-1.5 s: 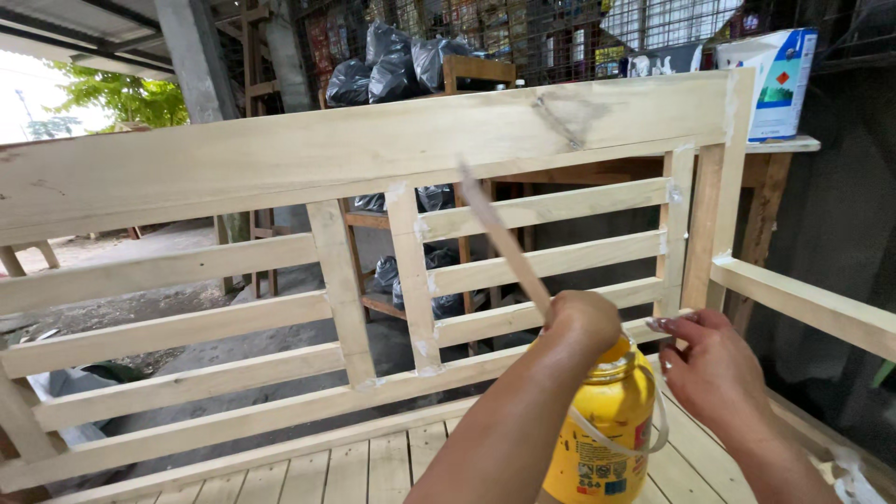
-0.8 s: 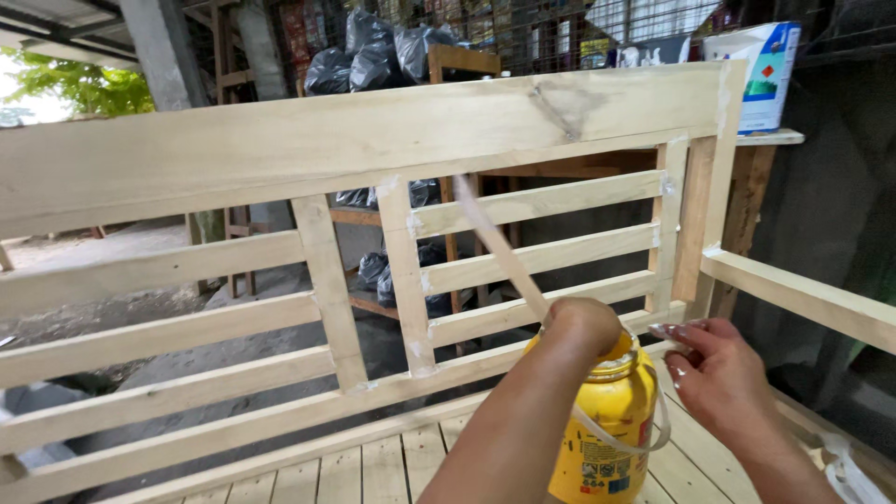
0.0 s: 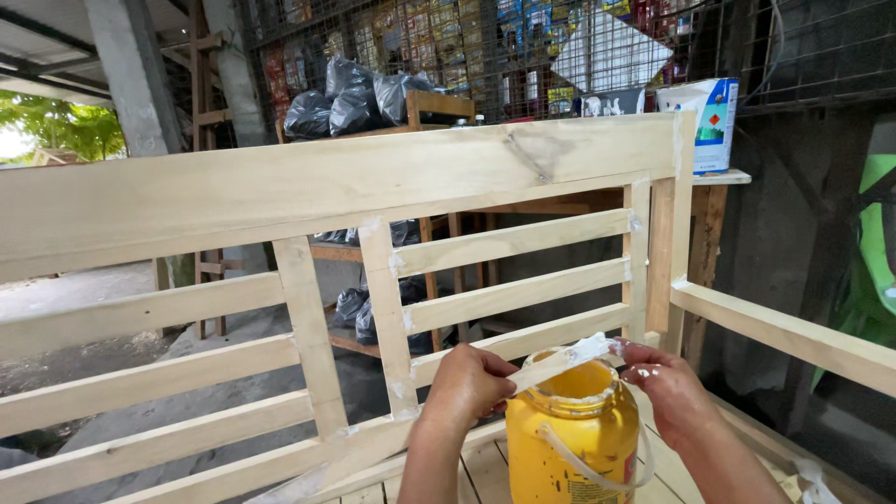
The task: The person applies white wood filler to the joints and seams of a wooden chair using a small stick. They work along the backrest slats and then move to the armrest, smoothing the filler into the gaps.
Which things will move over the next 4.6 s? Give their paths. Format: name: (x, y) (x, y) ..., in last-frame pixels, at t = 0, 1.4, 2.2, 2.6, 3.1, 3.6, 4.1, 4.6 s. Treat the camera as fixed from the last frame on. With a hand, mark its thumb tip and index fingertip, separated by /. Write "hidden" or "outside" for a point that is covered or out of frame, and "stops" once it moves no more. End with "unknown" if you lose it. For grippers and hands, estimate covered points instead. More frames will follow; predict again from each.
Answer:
wooden filler stick: (539, 371) (542, 367) (575, 388) (595, 375) (585, 377) (592, 373) (598, 363) (603, 364)
yellow jar of wood filler: (573, 437) (559, 437) (381, 404) stops
left hand: (510, 386)/(513, 376) (528, 392)/(520, 379) (557, 420)/(553, 410) (582, 407)/(574, 392) (576, 414)/(569, 404) (583, 409)/(577, 401) (590, 401)/(585, 384) (595, 403)/(589, 387)
right hand: (631, 371)/(619, 356) (616, 376)/(587, 369) (651, 381)/(641, 368) (649, 363)/(647, 341) (622, 333)/(626, 312) (617, 348)/(625, 312) (629, 352)/(622, 323) (634, 364)/(625, 336)

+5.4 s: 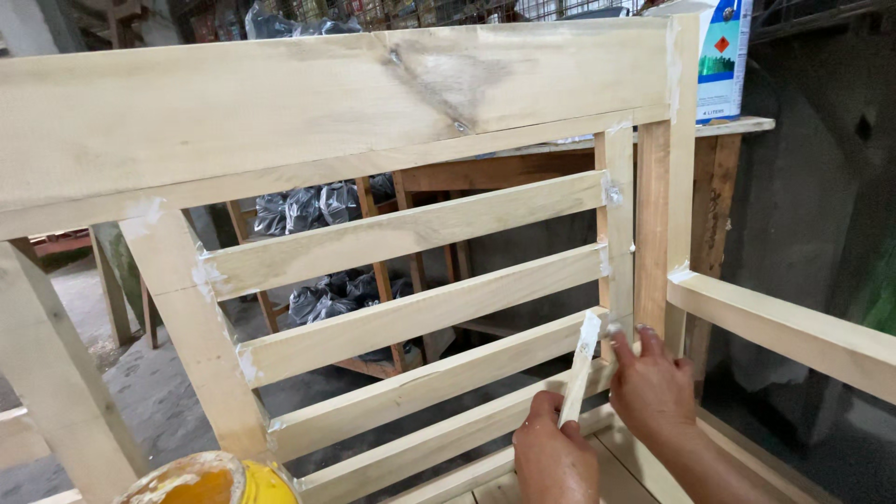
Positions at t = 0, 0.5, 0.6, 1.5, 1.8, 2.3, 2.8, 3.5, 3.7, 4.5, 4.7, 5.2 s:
right hand: (622, 373)/(615, 335) (609, 383)/(607, 333) (615, 373)/(621, 331) (632, 372)/(620, 338) (634, 367)/(629, 336) (624, 375)/(608, 341) (625, 383)/(611, 351) (654, 388)/(653, 361) (636, 387)/(636, 349) (634, 404)/(634, 369) (636, 389)/(633, 348) (624, 391)/(621, 363)

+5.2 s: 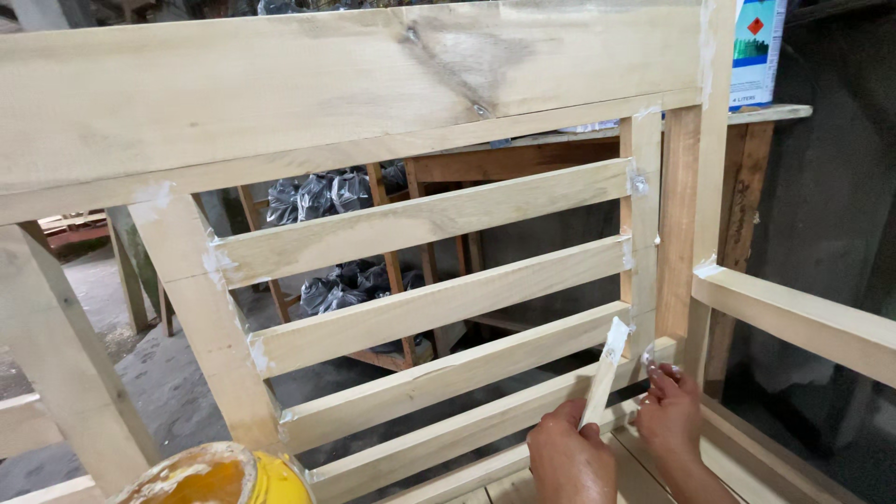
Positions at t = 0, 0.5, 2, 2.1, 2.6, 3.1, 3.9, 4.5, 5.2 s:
right hand: (640, 389)/(637, 360) (631, 404)/(633, 365) (666, 382)/(660, 344) (662, 380)/(656, 343) (653, 401)/(643, 363) (654, 398)/(642, 362) (641, 399)/(635, 361) (644, 394)/(639, 352) (656, 399)/(648, 352)

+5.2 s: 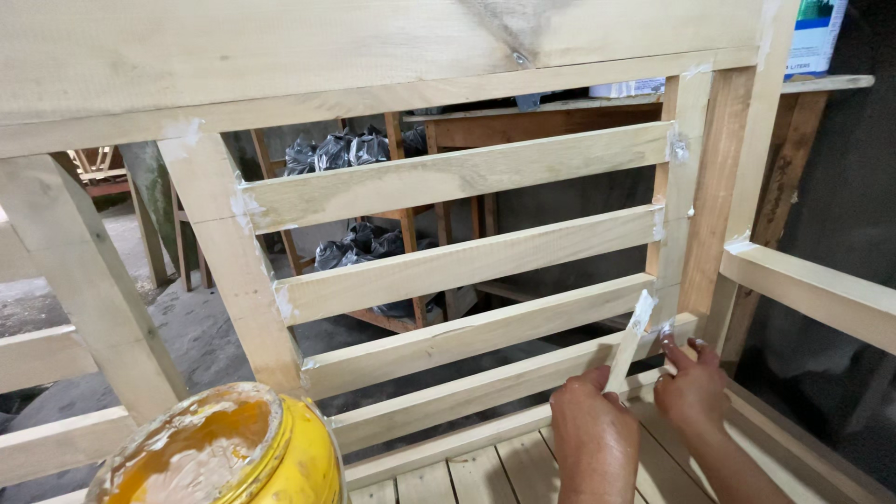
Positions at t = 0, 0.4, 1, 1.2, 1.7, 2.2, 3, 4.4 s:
right hand: (665, 377)/(662, 330) (663, 371)/(662, 324) (658, 394)/(644, 344) (666, 387)/(654, 335) (657, 387)/(649, 336) (661, 377)/(655, 349) (670, 344)/(662, 317) (710, 364)/(710, 330)

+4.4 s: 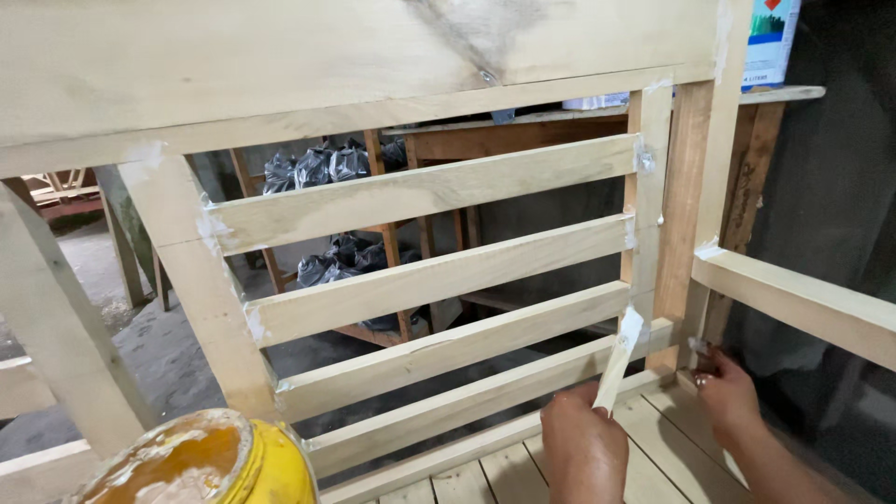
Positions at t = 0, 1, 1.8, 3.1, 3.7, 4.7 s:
right hand: (690, 367)/(689, 333) (677, 370)/(679, 339) (677, 377)/(679, 343) (662, 363)/(648, 341) (650, 377)/(644, 331) (671, 371)/(678, 337)

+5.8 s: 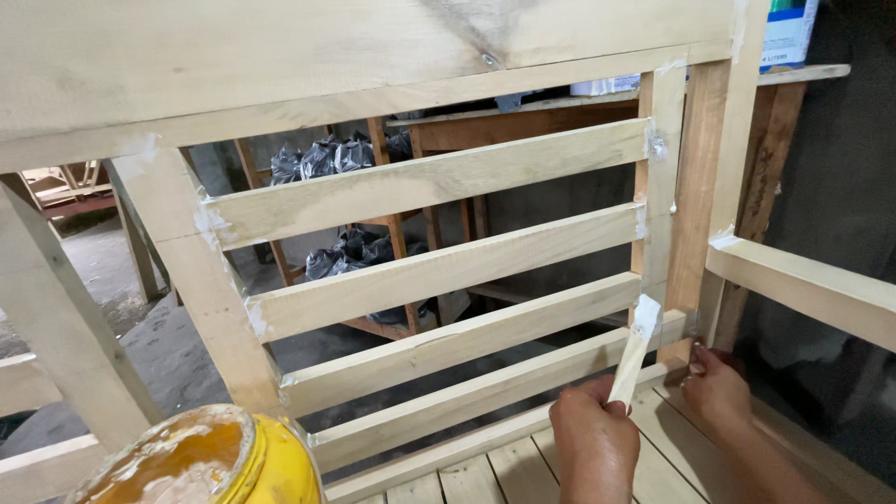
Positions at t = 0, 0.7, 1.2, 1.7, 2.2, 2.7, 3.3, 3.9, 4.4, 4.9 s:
wooden filler stick: (631, 357) (629, 358) (632, 355) (629, 356) (627, 354) (625, 357) (695, 428) (760, 479) (741, 463) outside
left hand: (615, 402)/(617, 380) (614, 403)/(616, 381) (615, 402)/(614, 376) (614, 402)/(617, 377) (613, 400)/(615, 378) (612, 402)/(614, 379) (665, 471)/(666, 440) outside/(732, 487) outside/(701, 469) (419, 483)/(435, 460)
right hand: (688, 366)/(692, 332) (676, 370)/(691, 330) (682, 370)/(685, 329) (673, 366)/(688, 322) (686, 378)/(697, 358) (695, 364)/(704, 359) (755, 426)/(744, 378) (826, 486)/(820, 435) (813, 459)/(809, 399) (566, 345)/(568, 313)

